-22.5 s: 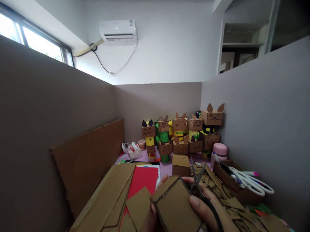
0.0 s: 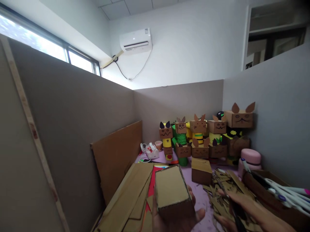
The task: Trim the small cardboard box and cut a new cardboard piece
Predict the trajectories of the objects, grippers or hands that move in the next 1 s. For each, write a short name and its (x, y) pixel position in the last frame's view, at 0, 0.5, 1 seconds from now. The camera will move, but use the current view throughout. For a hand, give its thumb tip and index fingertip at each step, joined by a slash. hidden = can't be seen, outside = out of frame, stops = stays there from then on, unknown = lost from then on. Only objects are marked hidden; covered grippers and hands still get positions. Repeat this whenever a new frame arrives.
small cardboard box: (173, 193) (171, 197) (193, 205)
left hand: (162, 189)/(180, 185) (160, 192)/(185, 190) (173, 193)/(185, 188)

